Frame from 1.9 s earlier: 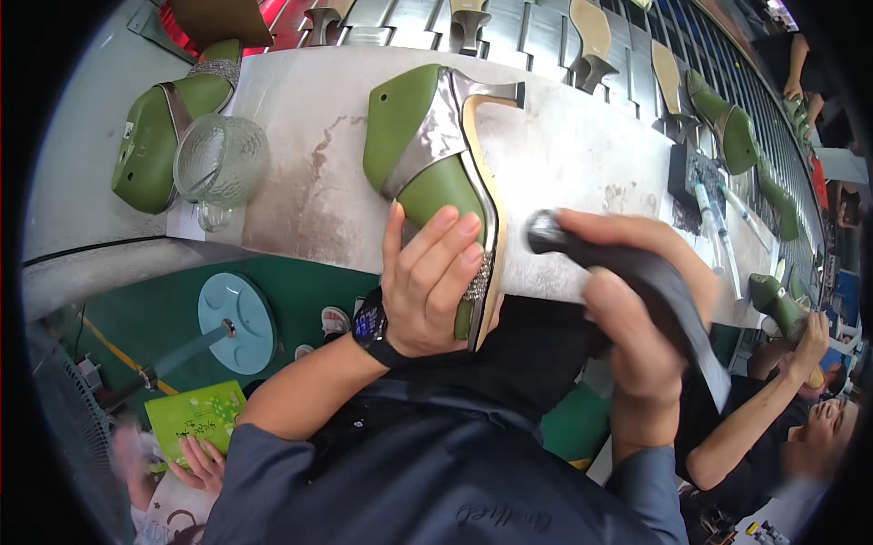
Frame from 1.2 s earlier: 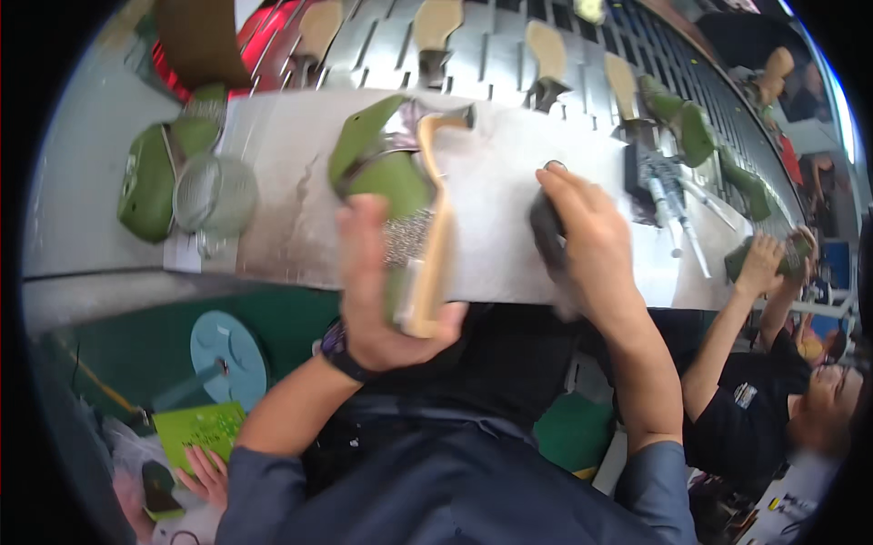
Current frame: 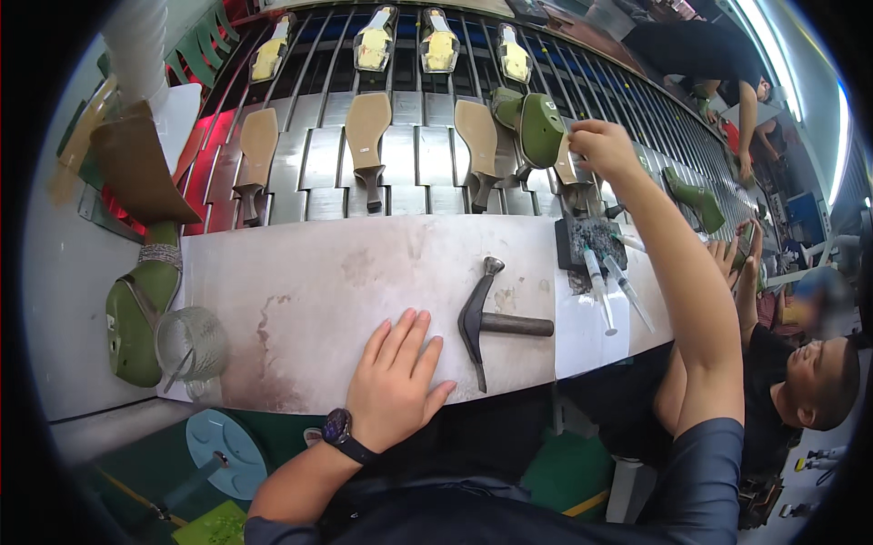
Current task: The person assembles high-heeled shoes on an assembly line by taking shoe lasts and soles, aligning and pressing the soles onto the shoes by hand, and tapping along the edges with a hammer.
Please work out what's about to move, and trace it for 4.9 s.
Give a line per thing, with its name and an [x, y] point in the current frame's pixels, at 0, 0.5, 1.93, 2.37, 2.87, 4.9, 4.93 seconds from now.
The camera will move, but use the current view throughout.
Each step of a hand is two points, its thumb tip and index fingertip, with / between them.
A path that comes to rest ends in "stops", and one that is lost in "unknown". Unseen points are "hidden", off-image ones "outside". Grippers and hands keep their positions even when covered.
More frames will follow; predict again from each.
black cobbler's hammer: [475, 319] [475, 319] [485, 339] [511, 375] [534, 393] [482, 402] [483, 402]
heeled shoe on green last: [532, 128] [553, 128] stops
heeled shoe on green last: [142, 308] [142, 308] [372, 364] [397, 359] [417, 372] [404, 371] [403, 372]
left hand: [446, 381]/[436, 337] [407, 365]/[375, 302] [355, 386]/[343, 334] [432, 371]/[400, 285] [427, 401]/[417, 295] [409, 405]/[400, 311] [408, 404]/[399, 311]
right hand: [572, 130]/[570, 127] [544, 284]/[525, 223] [510, 352]/[494, 312] [512, 367]/[506, 325] [506, 412]/[495, 361] [457, 425]/[447, 376] [455, 423]/[445, 376]

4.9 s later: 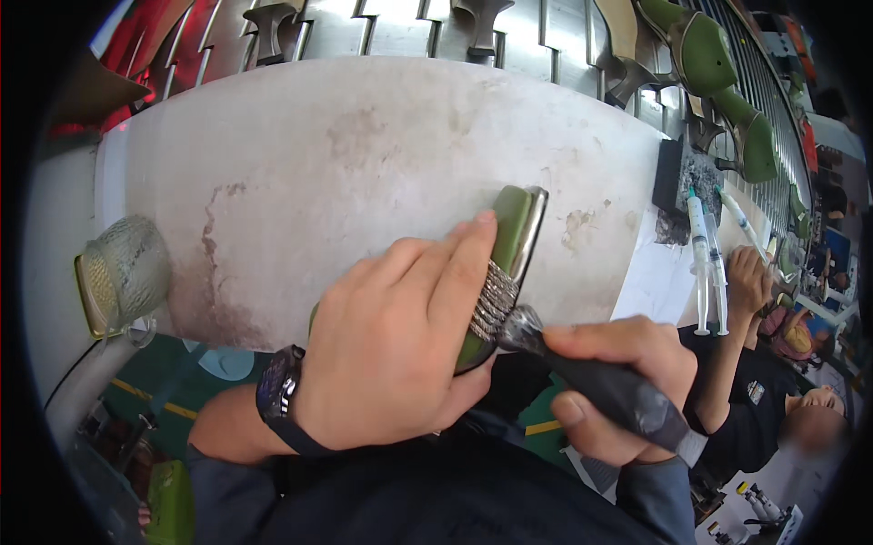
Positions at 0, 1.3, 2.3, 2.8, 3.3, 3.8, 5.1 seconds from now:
black cobbler's hammer: [600, 381] [591, 268] stops
heeled shoe on green last: [475, 297] outside outside stops
green last with silver-strapped upper: outside outside outside outside [519, 67] [124, 107] [195, 190]
tan sole with silver heel: [721, 114] [721, 114] outside outside [705, 19] [484, 194] [487, 168]
left hand: [470, 339]/[495, 210] outside [510, 162]/[518, 102] [506, 167]/[509, 109] [484, 155]/[674, 71] [165, 169]/[88, 103] unknown
right hand: [547, 394]/[556, 332] [589, 452]/[609, 403] outside outside [800, 108]/[641, 110] [502, 201]/[432, 236] [498, 286]/[511, 264]

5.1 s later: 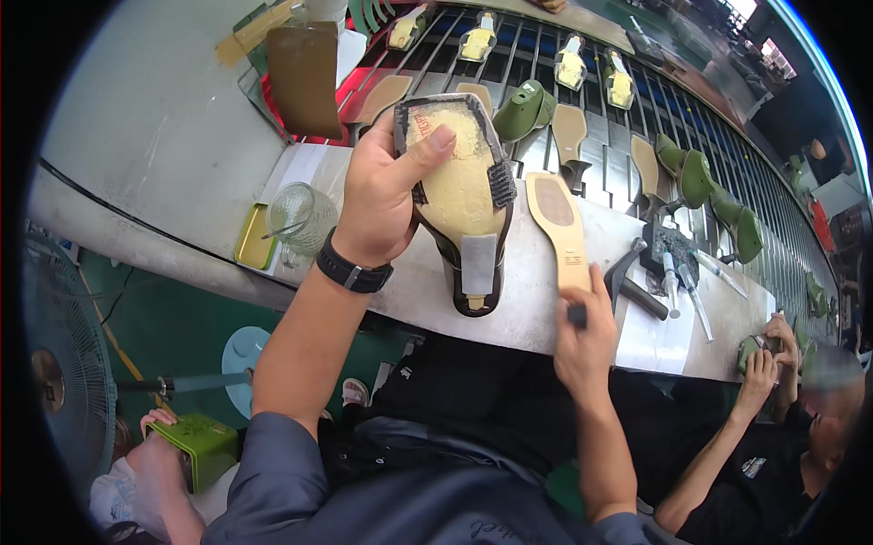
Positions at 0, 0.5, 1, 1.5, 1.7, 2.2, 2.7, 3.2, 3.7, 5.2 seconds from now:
green last with silver-strapped upper: [460, 193] [487, 222] [538, 263] [541, 263] [539, 261] [532, 264] [534, 280] [450, 303] [510, 255] [447, 288]
tan sole with silver heel: [562, 243] [551, 349] [547, 347] [538, 325] [536, 322] [528, 318] [514, 333] [498, 374] [543, 238] [391, 316]
left hand: [440, 125]/[452, 103] [483, 163]/[496, 120] [559, 275]/[575, 210] [530, 358]/[570, 223] [530, 362]/[568, 225] [522, 363]/[559, 225] [472, 230]/[550, 235] [501, 279]/[478, 262] [495, 108]/[555, 123] [332, 197]/[387, 212]
right hand: [564, 300]/[572, 286] [552, 375]/[543, 358] [547, 370]/[514, 367] [547, 353]/[510, 347] [541, 353]/[505, 348] [537, 347]/[500, 342] [516, 351]/[489, 360] [470, 368]/[463, 386] [581, 225]/[534, 230] [419, 326]/[426, 332]

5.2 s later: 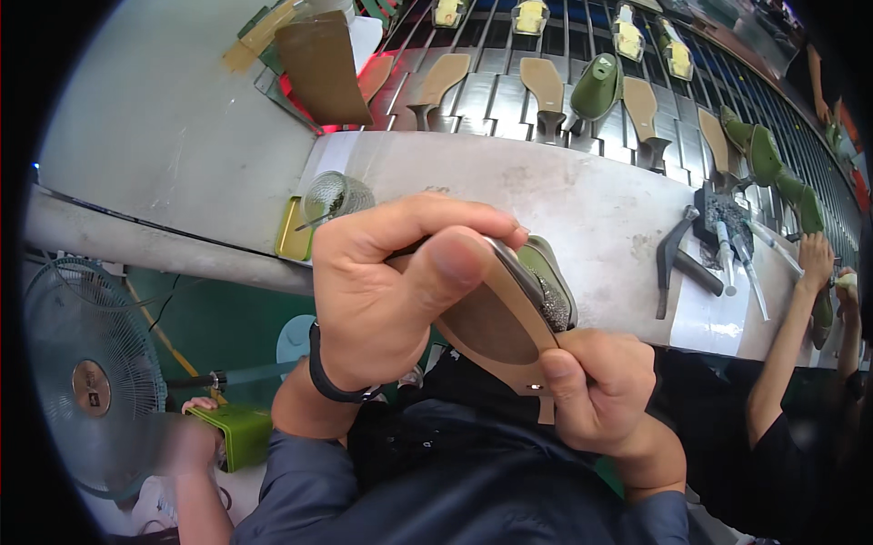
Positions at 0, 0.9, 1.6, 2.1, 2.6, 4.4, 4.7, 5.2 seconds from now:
green last with silver-strapped upper: [539, 283] [510, 246] [627, 222] [569, 283] [539, 273] [553, 266] stops
tan sole with silver heel: [499, 331] [473, 276] [616, 288] [566, 320] [561, 313] [584, 275] stops
left hand: [461, 226]/[504, 225] [426, 151]/[421, 155] [536, 99]/[617, 105] [426, 146]/[525, 200] [506, 159]/[574, 214] [604, 152]/[593, 172] stops
right hand: [538, 345]/[541, 348] [506, 310]/[533, 314] [615, 280]/[625, 187] [640, 353]/[628, 326] [577, 300]/[574, 273] [574, 199]/[577, 200] [573, 196]/[587, 195] [566, 224]/[599, 246]

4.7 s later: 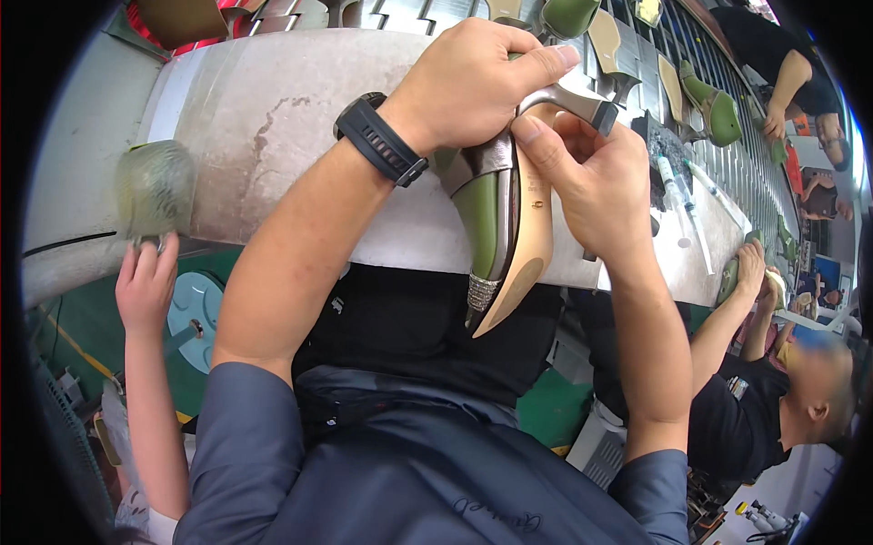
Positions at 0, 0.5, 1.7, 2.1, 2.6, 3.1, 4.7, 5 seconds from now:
black cobbler's hammer: [653, 197] [653, 197] [653, 197] [653, 197] [653, 197] [653, 197] [653, 197] [615, 190]
green last with silver-strapped upper: [484, 204] [485, 205] [432, 158] [429, 162] [440, 156] [453, 150] [472, 145] [480, 142]
tan sole with silver heel: [529, 218] [529, 219] [446, 198] [446, 219] [440, 212] [447, 214] [482, 188] [507, 176]
left hand: [567, 57]/[541, 80] [573, 64]/[542, 78] [348, 211]/[318, 120] [409, 224]/[394, 167] [414, 208]/[417, 119] [404, 202]/[416, 120] [458, 184]/[457, 96] [493, 188]/[478, 79]
right hand: [531, 112]/[541, 113] [512, 149]/[548, 180] [499, 200]/[519, 119] [477, 208]/[488, 179] [464, 188]/[481, 167] [457, 211]/[479, 179] [501, 184]/[493, 87] [609, 201]/[622, 166]

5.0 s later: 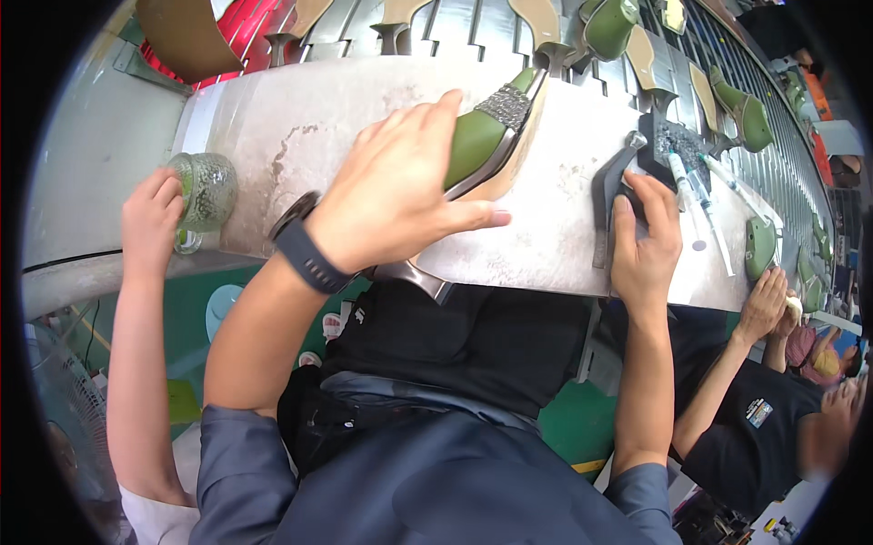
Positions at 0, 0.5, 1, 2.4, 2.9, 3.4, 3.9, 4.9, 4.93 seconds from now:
black cobbler's hammer: [610, 188] [592, 286] [594, 241] [657, 246] [686, 186] [606, 291] [561, 335] hidden hidden
green last with silver-strapped upper: [464, 153] [470, 187] [475, 202] [576, 193] [539, 207] [534, 198] [525, 197] [522, 157] [519, 145]
tan sole with silver heel: [494, 184] [501, 205] [496, 225] hidden [557, 238] [564, 216] [531, 246] hidden hidden
left hand: [482, 196]/[456, 92] [491, 232]/[504, 98] [470, 248]/[509, 118] [565, 249]/[557, 132] [537, 247]/[553, 134] [530, 226]/[537, 134] [546, 187]/[536, 135] [648, 180]/[606, 80] [657, 173]/[616, 62]
right hand: [614, 203]/[622, 163] [557, 261]/[569, 216] [544, 243]/[555, 197] [665, 219]/[644, 200] [639, 182]/[630, 153] [563, 280]/[587, 242] [515, 324]/[523, 286] [674, 159]/[657, 142] [669, 163]/[657, 144]

